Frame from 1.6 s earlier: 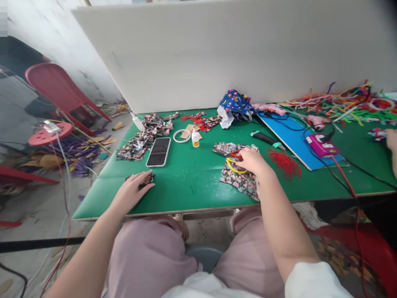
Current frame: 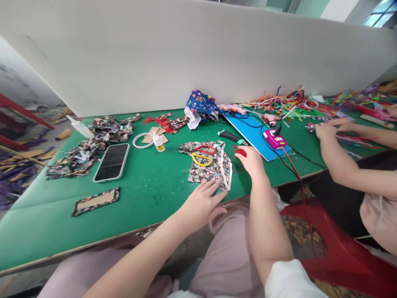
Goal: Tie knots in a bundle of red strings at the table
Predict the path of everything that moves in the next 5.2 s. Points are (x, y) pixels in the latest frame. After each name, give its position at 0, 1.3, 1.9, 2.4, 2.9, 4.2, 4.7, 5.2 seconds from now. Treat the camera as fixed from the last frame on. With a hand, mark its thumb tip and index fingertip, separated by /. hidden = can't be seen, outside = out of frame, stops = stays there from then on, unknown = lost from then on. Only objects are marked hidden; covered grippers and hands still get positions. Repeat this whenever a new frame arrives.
floral fabric piece: (208, 166) (201, 145) stops
bundle of red strings: (241, 153) (223, 152) (191, 157) (194, 162) (196, 166) (188, 171) stops
left hand: (225, 213)/(227, 195) (201, 154)/(201, 144) (191, 156)/(190, 157) (191, 157)/(192, 158) (192, 162)/(197, 156) unknown
right hand: (234, 155)/(233, 148) (223, 146)/(221, 142) (195, 152)/(194, 152) (205, 146)/(203, 152) (202, 151)/(198, 154) (198, 165)/(197, 162) stops

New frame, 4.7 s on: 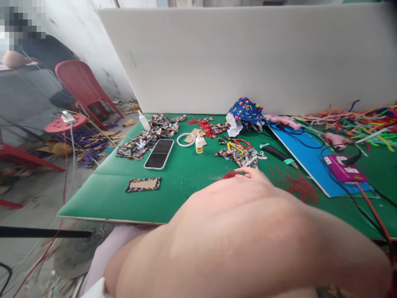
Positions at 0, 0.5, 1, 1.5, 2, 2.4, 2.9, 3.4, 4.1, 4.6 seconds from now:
bundle of red strings: (231, 175) (231, 175) (231, 175) (231, 175) (231, 175) (231, 175) (231, 175) (231, 175) (236, 178) (239, 176)
right hand: (237, 176)/(234, 172) (238, 173)/(235, 170) (234, 175)/(233, 170) (235, 174)/(234, 171) (237, 173)/(235, 170) (237, 173)/(235, 170) (237, 174)/(235, 171) (241, 172)/(238, 169) (239, 169)/(238, 172) (248, 160)/(247, 162)

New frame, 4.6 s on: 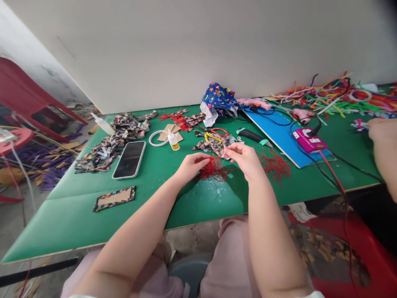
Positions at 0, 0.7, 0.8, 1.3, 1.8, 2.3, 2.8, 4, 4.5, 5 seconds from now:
bundle of red strings: (213, 169) (205, 170) stops
thin red string strands: (222, 154) (212, 156) (212, 156) (206, 159) (206, 155) (205, 159) (203, 158) (218, 153) (230, 149) (216, 153)
left hand: (212, 160)/(212, 160) (209, 156)/(211, 163) (209, 153)/(215, 164) (207, 155)/(208, 157) (206, 150)/(207, 161) (207, 155)/(206, 156) (204, 152)/(203, 152) (215, 162)/(215, 160) (202, 155)/(204, 153) (207, 162)/(208, 163)
right hand: (223, 150)/(223, 151) (217, 151)/(216, 153) (216, 152)/(215, 154) (204, 164)/(204, 168) (209, 158)/(209, 162) (204, 163)/(203, 166) (201, 164)/(203, 166) (221, 145)/(222, 141) (238, 141)/(241, 139) (217, 153)/(215, 145)

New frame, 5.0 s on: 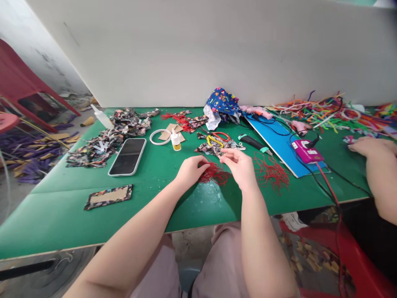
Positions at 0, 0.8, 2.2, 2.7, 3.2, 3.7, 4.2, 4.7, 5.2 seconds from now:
thin red string strands: (220, 156) (211, 156) (212, 156) (215, 158) (214, 160) (216, 157) (214, 155) (226, 151) (210, 151)
left hand: (210, 166)/(210, 166) (205, 157)/(206, 155) (211, 156)/(210, 158) (215, 164)/(216, 164) (216, 165)/(217, 165) (216, 164)/(216, 165) (213, 155)/(212, 162) (208, 152)/(207, 158) (208, 152)/(207, 156)
right hand: (221, 156)/(219, 149) (221, 158)/(221, 151) (215, 157)/(218, 153) (216, 156)/(218, 151) (215, 157)/(216, 152) (217, 154)/(221, 148) (220, 152)/(227, 146) (263, 145)/(272, 144) (213, 152)/(222, 149)

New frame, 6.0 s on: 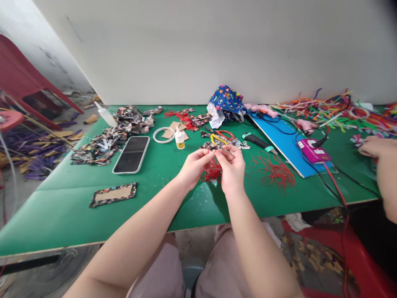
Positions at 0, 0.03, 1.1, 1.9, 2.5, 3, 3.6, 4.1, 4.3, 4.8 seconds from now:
thin red string strands: (215, 151) (215, 151) (217, 154) (221, 156) (224, 157) (222, 157) (221, 156) (218, 154) stops
left hand: (216, 152)/(213, 157) (216, 152)/(213, 157) (218, 157)/(216, 159) (220, 158)/(216, 162) (224, 163)/(220, 166) (223, 160)/(218, 165) (223, 161)/(218, 165) (219, 155)/(214, 159) stops
right hand: (217, 152)/(224, 148) (217, 152)/(224, 148) (217, 154)/(225, 147) (226, 147)/(223, 144) (224, 152)/(226, 147) (222, 155)/(224, 147) (222, 154)/(226, 146) (220, 154)/(220, 150) (216, 155)/(216, 152) (216, 155)/(216, 152)

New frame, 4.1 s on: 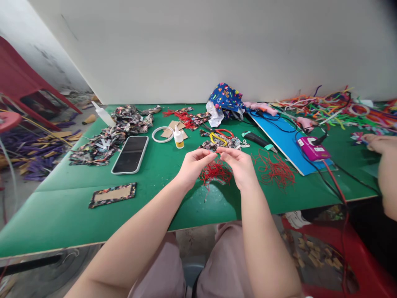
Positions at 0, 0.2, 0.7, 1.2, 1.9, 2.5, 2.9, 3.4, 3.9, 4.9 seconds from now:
thin red string strands: (217, 152) (215, 152) (215, 152) (215, 152) (216, 152) (216, 153) (223, 153) (240, 155) (233, 158) (214, 156)
left hand: (218, 154)/(214, 158) (217, 153)/(214, 157) (218, 154)/(213, 158) (218, 154)/(214, 158) (218, 155)/(214, 157) (220, 155)/(216, 158) (210, 147)/(214, 150) (216, 171)/(215, 165) (213, 150)/(210, 154) (212, 153)/(210, 155)
right hand: (219, 153)/(219, 149) (215, 154)/(215, 151) (215, 153)/(215, 151) (217, 151)/(217, 152) (217, 152)/(216, 150) (216, 152)/(216, 152) (230, 147)/(230, 148) (252, 143)/(251, 144) (234, 150)/(234, 151) (217, 156)/(219, 158)

